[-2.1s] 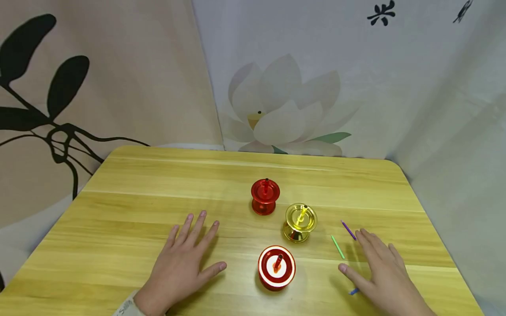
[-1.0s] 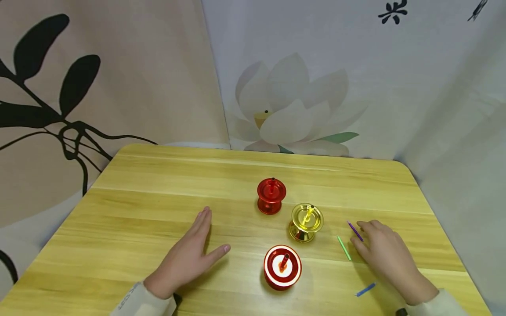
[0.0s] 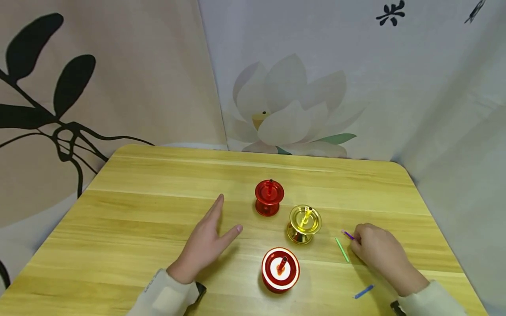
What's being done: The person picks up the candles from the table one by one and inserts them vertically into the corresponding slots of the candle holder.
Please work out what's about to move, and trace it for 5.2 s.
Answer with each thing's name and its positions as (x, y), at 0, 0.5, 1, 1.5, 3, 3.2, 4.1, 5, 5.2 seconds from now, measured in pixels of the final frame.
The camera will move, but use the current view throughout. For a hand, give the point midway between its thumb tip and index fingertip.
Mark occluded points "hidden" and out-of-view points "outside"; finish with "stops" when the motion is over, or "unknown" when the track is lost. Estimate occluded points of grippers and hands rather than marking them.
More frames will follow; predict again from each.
purple candle: (350, 236) (350, 230) (346, 225) (341, 218) (290, 178) (284, 176) (273, 175) (272, 181) (272, 181)
left hand: (227, 209) (232, 205) (243, 198) (257, 194) (266, 189) (266, 189) (266, 190) (263, 194) (263, 200)
right hand: (350, 242) (345, 233) (339, 229) (333, 223) (281, 186) (276, 183) (267, 179) (290, 180) (300, 188)

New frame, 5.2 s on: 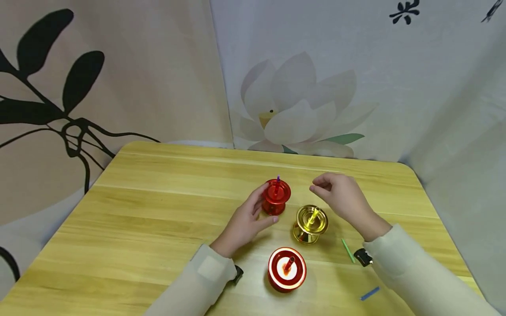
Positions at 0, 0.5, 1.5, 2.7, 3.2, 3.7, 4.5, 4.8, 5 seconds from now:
green candle: (348, 250) (348, 250) (350, 249) (341, 222) (334, 213) (329, 205) (323, 203) (322, 204) (319, 206)
left hand: (269, 199) (272, 213) (298, 218) (306, 218) (306, 218) (306, 218) (306, 217) (305, 217) (301, 218)
right hand: (307, 188) (326, 219) (346, 250) (335, 226) (327, 217) (325, 208) (319, 207) stops

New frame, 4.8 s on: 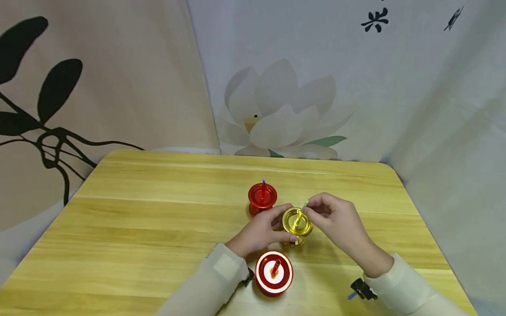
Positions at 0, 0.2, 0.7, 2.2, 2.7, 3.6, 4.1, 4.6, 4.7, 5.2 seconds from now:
blue candle: (353, 295) (353, 295) (353, 295) (356, 290) (345, 280) (317, 263) (301, 258) (288, 255) (286, 255) (283, 254)
left hand: (290, 219) (287, 220) (274, 226) (273, 263) (276, 267) stops
right hand: (301, 210) (301, 210) (313, 224) (349, 293) (341, 284) (314, 266) (297, 262) (284, 260) (283, 259) (280, 258)

